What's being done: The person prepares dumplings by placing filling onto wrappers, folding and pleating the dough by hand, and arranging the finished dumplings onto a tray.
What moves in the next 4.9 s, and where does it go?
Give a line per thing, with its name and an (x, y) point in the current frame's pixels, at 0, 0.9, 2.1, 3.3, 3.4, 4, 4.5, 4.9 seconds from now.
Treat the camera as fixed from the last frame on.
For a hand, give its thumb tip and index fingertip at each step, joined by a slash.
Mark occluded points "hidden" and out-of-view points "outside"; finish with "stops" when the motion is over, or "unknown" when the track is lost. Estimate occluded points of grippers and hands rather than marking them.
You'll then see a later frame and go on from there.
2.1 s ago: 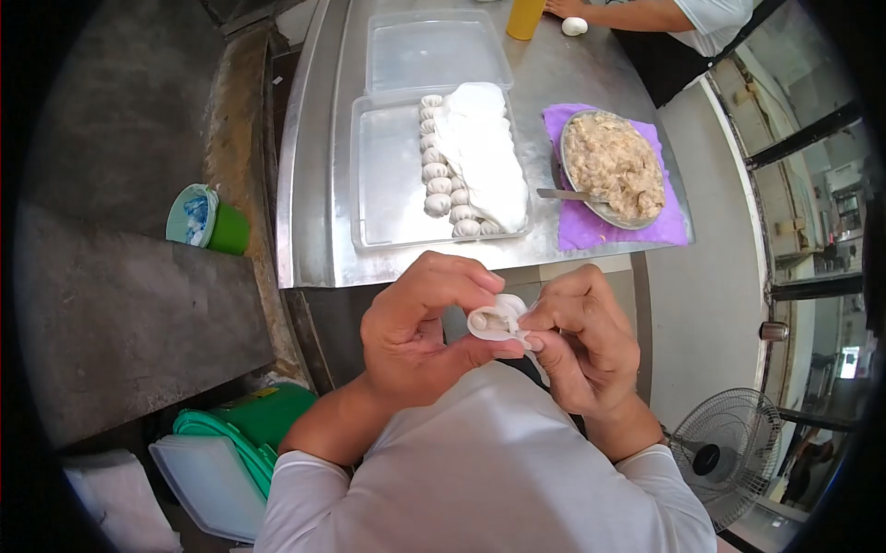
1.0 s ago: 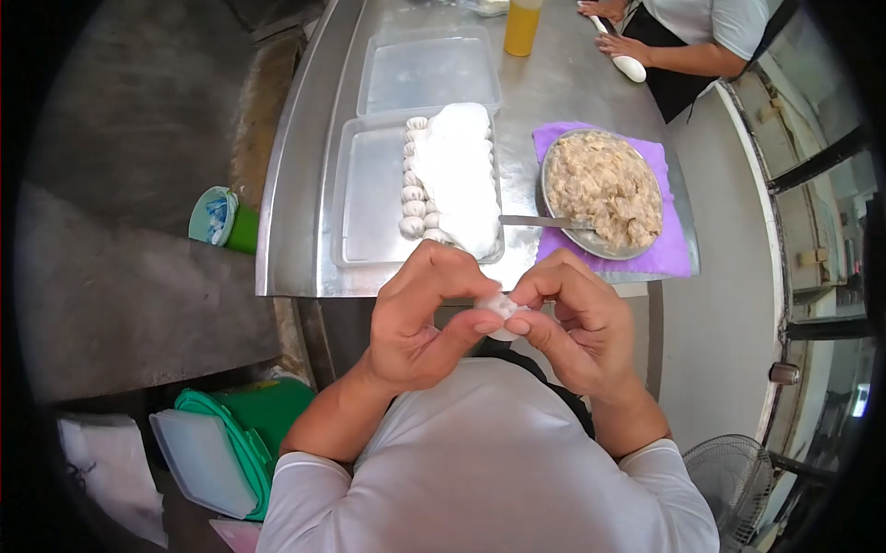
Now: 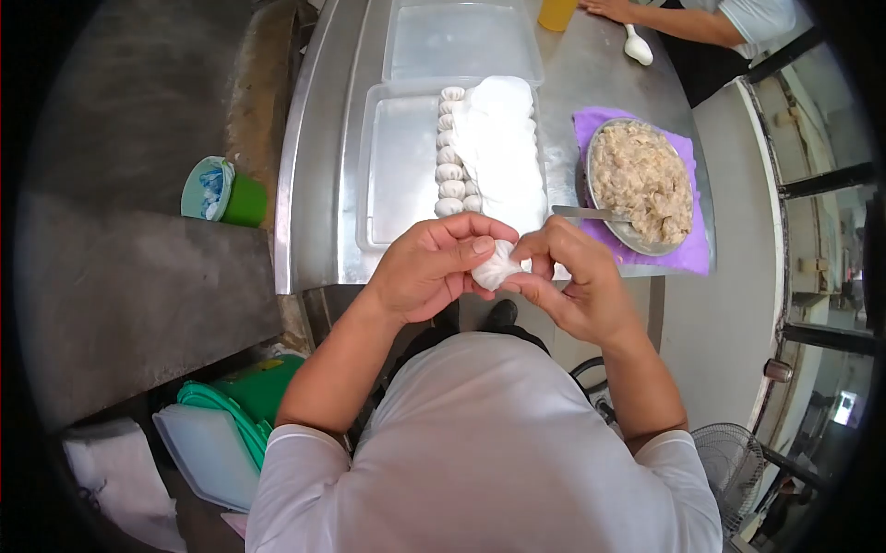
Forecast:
white pleated dumpling: (496, 265) (412, 209) (451, 226) stops
left hand: (481, 237)/(509, 236) (420, 218)/(412, 186) (445, 238)/(449, 218) (458, 210)/(443, 203) (464, 206)/(451, 200) (438, 218)/(433, 217) stops
right hand: (513, 285)/(518, 259) (473, 201)/(487, 191) (509, 163)/(522, 142) (507, 184)/(514, 182) (505, 172)/(510, 171) (497, 108)/(505, 102) (503, 107)/(506, 103) (507, 103)/(495, 99)

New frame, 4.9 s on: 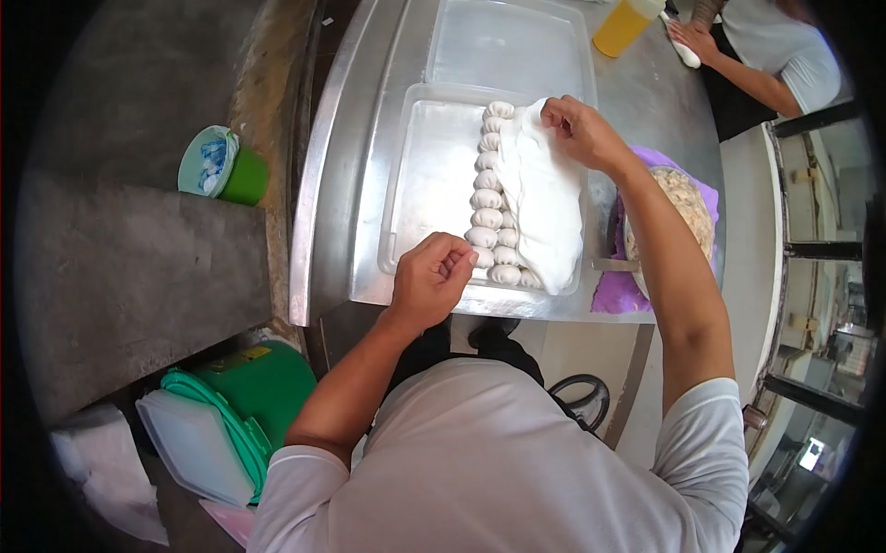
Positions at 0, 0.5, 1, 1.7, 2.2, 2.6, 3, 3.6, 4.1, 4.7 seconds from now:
white dumpling wrapper: hidden (549, 110) (619, 144) (654, 342) (661, 339) (665, 337) (667, 332) stops
flat metal filling spatula: (616, 265) (616, 265) (616, 265) (642, 268) (653, 269) (648, 268) (645, 284) (647, 285) (657, 299) (663, 325)
left hand: (472, 256)/(468, 256) (471, 256)/(467, 256) (530, 202)/(526, 181) (619, 284)/(639, 267) (647, 283)/(662, 262) (643, 291)/(651, 274) (638, 289)/(651, 280) (637, 289)/(648, 285) (649, 297)/(660, 290) (647, 330)/(668, 324)
right hand: (560, 133)/(549, 126) (555, 115)/(559, 109) (654, 127)/(641, 117) (677, 337)/(660, 321) (684, 335)/(669, 321) (685, 334)/(670, 321) (689, 327)/(674, 314) (684, 328)/(670, 313) (694, 321)/(682, 304) (690, 326)/(676, 310)

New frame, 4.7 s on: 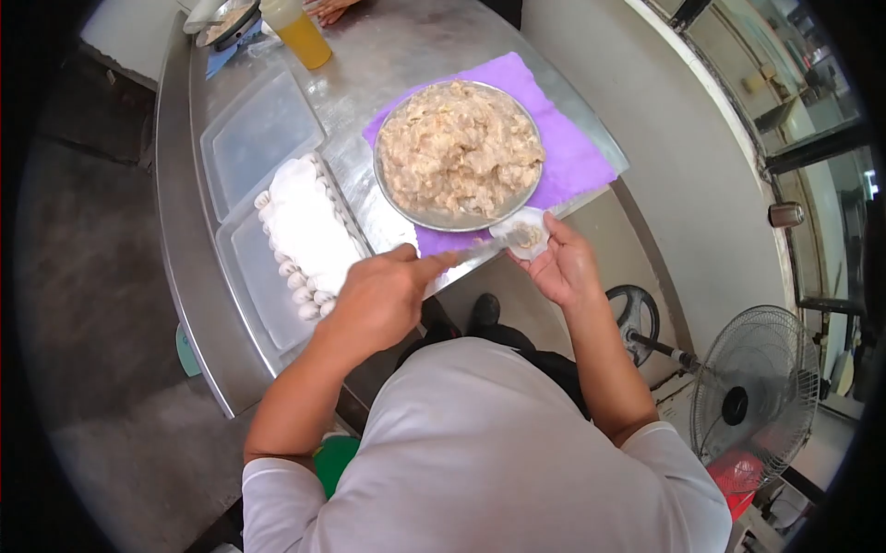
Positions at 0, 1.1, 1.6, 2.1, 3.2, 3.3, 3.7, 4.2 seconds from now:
white dumpling wrapper: (522, 234) (517, 237) (510, 240) (514, 241) (501, 245) stops
flat metal filling spatula: (480, 249) (443, 222) (434, 223) (426, 217) (451, 258) (465, 257) (462, 255) (474, 253)
left hand: (414, 285)/(448, 256) (389, 247)/(419, 224) (385, 251)/(408, 236) (376, 248)/(396, 230) (393, 282)/(429, 259) (397, 292)/(431, 263) (388, 292)/(424, 261) (398, 282)/(438, 255)
right hand: (548, 213)/(521, 209) (541, 214)/(516, 211) (534, 214)/(509, 213) (538, 218)/(512, 217) (528, 218)/(498, 218) (533, 220)/(502, 219) (539, 221)/(502, 220) (533, 221)/(498, 225)

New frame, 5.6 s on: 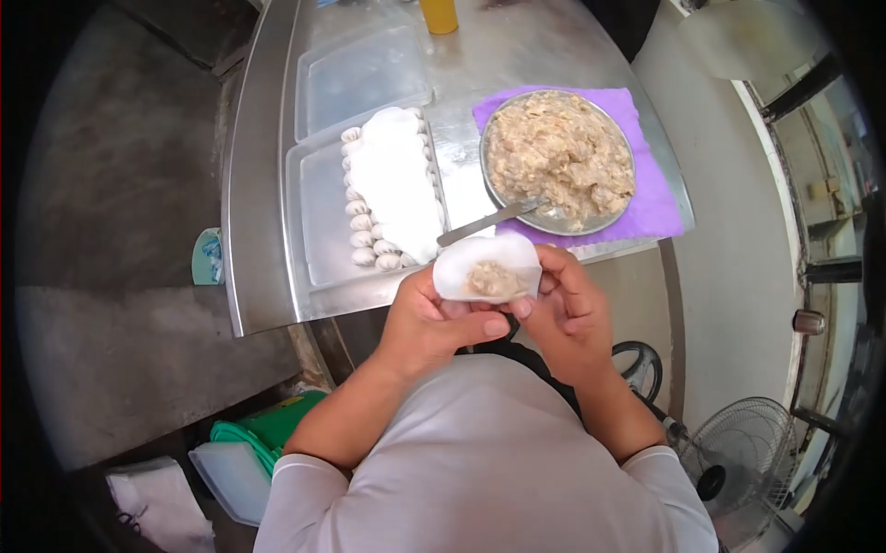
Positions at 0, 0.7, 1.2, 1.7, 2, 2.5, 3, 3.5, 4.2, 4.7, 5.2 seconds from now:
white dumpling wrapper: (487, 271) (323, 341) (288, 367) (284, 363) (282, 364) (294, 360) (318, 358) (375, 340) (385, 346) (356, 327) (361, 303)
left hand: (501, 331)/(500, 263) (327, 374)/(309, 329) (290, 397)/(272, 360) (281, 392)/(262, 357) (272, 398)/(259, 357) (287, 395)/(274, 362) (294, 376)/(286, 351) (362, 352)/(345, 330) (353, 342)/(349, 337) (324, 321)/(342, 302) (333, 314)/(339, 282)
right hand: (516, 304)/(517, 253) (345, 361)/(336, 326) (279, 375)/(275, 361) (275, 379)/(262, 368) (272, 383)/(261, 370) (276, 379)/(278, 368) (300, 376)/(301, 363) (361, 346)/(364, 330) (370, 350)/(373, 344) (346, 343)/(352, 326) (350, 296)/(370, 306)

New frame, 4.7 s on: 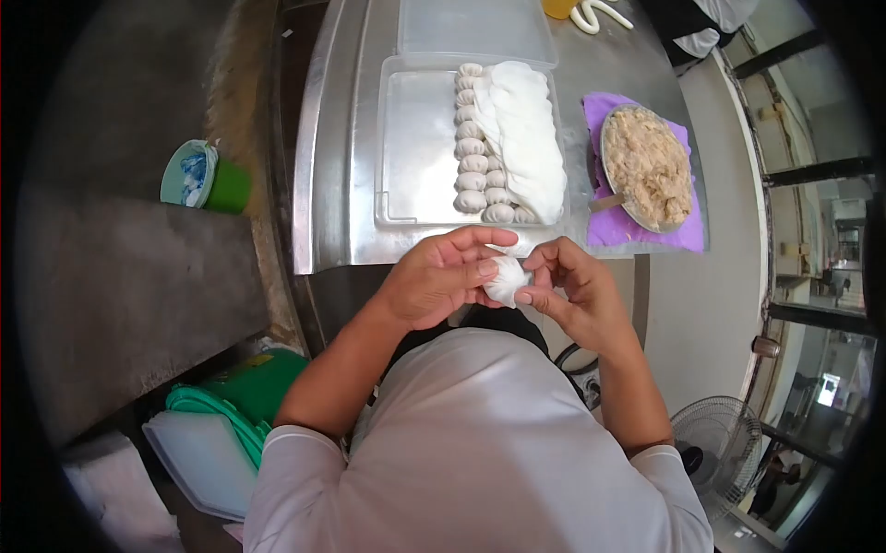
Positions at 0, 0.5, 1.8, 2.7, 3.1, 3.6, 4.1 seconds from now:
white dumpling wrapper: (505, 278) (502, 251) (454, 211) (473, 213) stops
left hand: (490, 265)/(512, 245) (497, 259)/(502, 222) (453, 222)/(450, 203) (466, 227)/(458, 199) (459, 202)/(444, 158) (460, 182)/(442, 138) (498, 182)/(455, 150)
right hand: (521, 295)/(528, 275) (515, 240)/(521, 256) (480, 195)/(467, 140) (491, 186)/(483, 142) (490, 165)/(482, 122) (488, 163)/(476, 118) (543, 91)/(544, 74)

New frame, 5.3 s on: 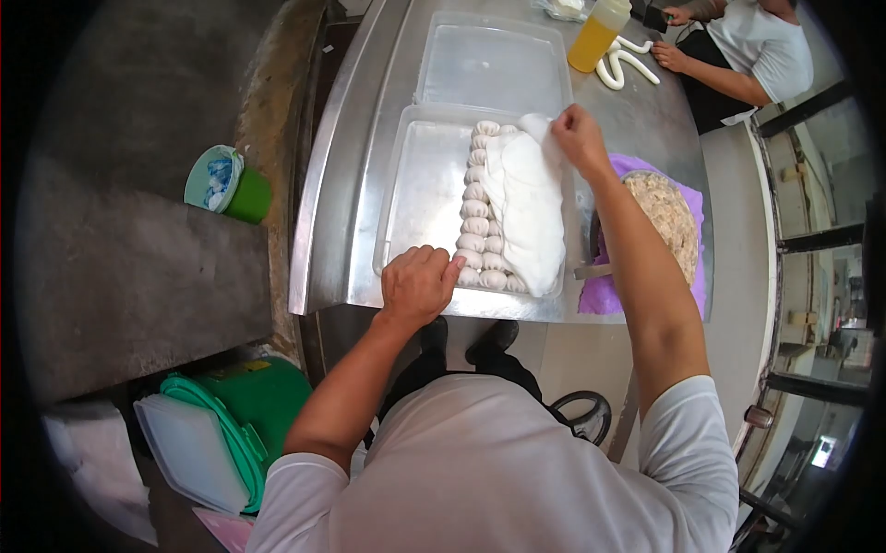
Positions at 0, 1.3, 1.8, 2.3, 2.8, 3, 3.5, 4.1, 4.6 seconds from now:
white dumpling wrapper: (554, 141) (629, 348) (650, 335) (656, 319) (664, 321) (660, 322) (673, 323) (676, 299) (679, 296)
flat metal filling spatula: (594, 271) (620, 266) (630, 261) (627, 295) (650, 310) (644, 285) (645, 289) (648, 288) (640, 247)
left hand: (460, 260)/(440, 271) (607, 285)/(619, 269) (620, 270)/(628, 266) (613, 298)/(635, 297) (637, 308)/(657, 309) (633, 297)/(646, 295) (627, 302)/(648, 293) (631, 292)/(654, 287) (616, 264)/(636, 254)
right hand: (549, 125)/(557, 127) (647, 342)/(632, 332) (672, 330)/(658, 318) (681, 316)/(665, 301) (684, 315)/(668, 302) (685, 319)/(667, 303) (697, 329)/(680, 307) (703, 304)/(687, 281) (704, 301)/(687, 278)

